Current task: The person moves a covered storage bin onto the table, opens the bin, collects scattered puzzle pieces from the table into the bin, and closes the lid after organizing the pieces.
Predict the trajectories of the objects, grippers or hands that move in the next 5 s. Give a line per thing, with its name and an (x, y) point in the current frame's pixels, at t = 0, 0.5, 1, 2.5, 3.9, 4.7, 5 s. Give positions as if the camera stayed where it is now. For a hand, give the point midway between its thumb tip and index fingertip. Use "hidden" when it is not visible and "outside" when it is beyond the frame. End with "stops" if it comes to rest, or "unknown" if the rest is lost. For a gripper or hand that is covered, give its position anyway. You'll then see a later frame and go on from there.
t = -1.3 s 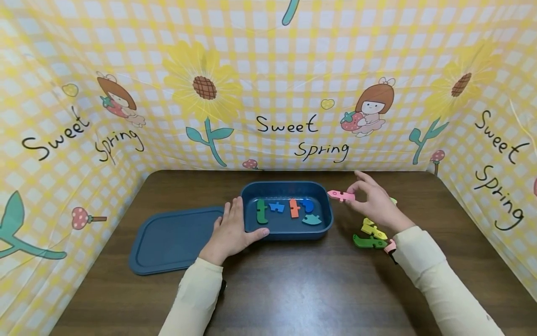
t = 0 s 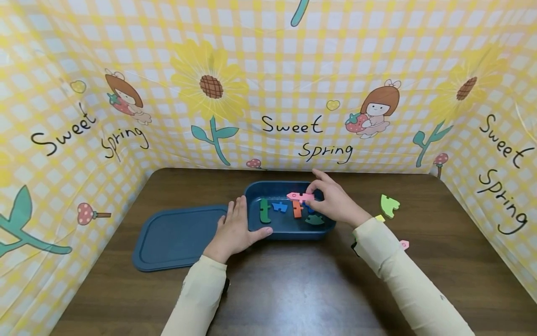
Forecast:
pink pointed puzzle piece: (300, 197) (287, 201) (285, 202) (281, 199) (281, 214) stops
right hand: (298, 199) (286, 204) (283, 204) (278, 202) (282, 197) (348, 200) (366, 212)

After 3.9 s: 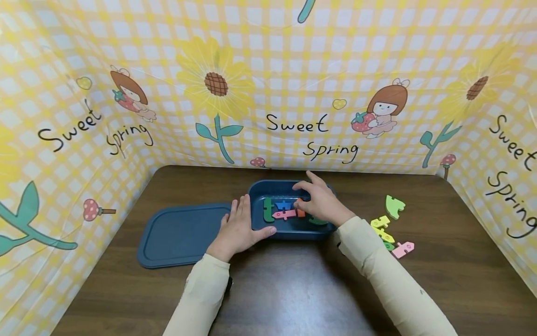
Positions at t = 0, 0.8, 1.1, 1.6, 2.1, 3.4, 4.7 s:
yellow pointed puzzle piece: hidden (378, 223) (378, 223) (381, 221) (381, 221) (362, 206) (311, 208)
right hand: (286, 196) (353, 200) (371, 213) (374, 218) (371, 219) (355, 209) (307, 213)

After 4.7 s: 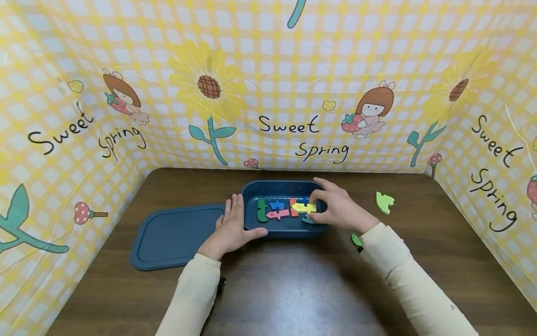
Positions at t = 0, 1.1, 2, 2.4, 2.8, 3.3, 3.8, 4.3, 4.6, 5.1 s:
yellow pointed puzzle piece: (304, 207) (273, 209) (270, 213) (269, 215) (266, 217) (268, 226) stops
right hand: (300, 212) (270, 213) (265, 217) (265, 218) (261, 220) (270, 209) (315, 193) (363, 200) (370, 223) (374, 234)

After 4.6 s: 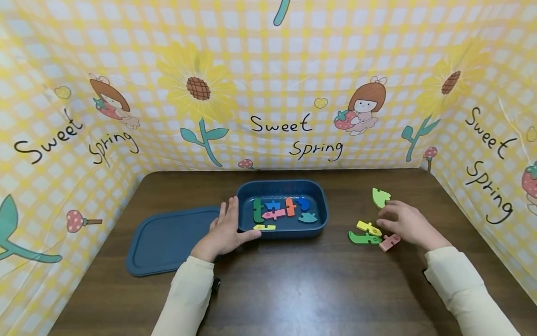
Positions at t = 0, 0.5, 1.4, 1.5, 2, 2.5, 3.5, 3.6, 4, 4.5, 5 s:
yellow pointed puzzle piece: (369, 228) (369, 229) (367, 226) (366, 223) (360, 212) (351, 206) (335, 201) (334, 202) (332, 201) (329, 202) (325, 203)
right hand: (366, 220) (371, 232) (363, 229) (362, 227) (357, 215) (349, 208) (333, 205) (332, 205) (330, 205) (327, 205) (323, 206)

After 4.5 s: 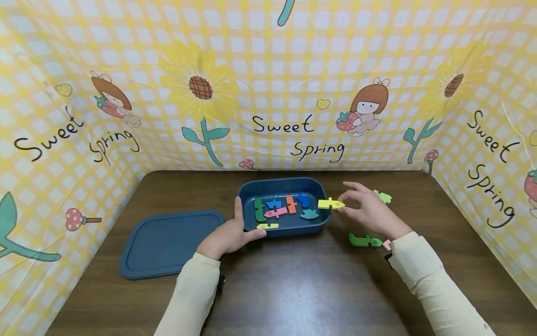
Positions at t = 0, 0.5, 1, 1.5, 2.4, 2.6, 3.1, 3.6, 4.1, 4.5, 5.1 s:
yellow pointed puzzle piece: (331, 203) (326, 205) (316, 204) (307, 204) (299, 209) (299, 210) (296, 212) (294, 216) (294, 224) stops
right hand: (328, 206) (324, 207) (314, 207) (305, 206) (296, 211) (296, 211) (295, 214) (292, 217) (292, 209) (315, 202) (362, 223)

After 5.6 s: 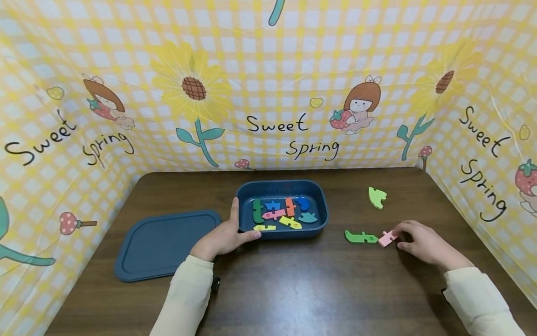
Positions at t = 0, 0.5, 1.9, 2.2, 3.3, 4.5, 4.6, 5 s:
light pink pointed puzzle piece: (388, 238) (394, 241) (381, 226) (374, 221) (340, 210) (307, 204) (306, 205) (306, 212)
right hand: (384, 240) (384, 240) (374, 230) (368, 226) (338, 214) (307, 209) (306, 210) (306, 215)

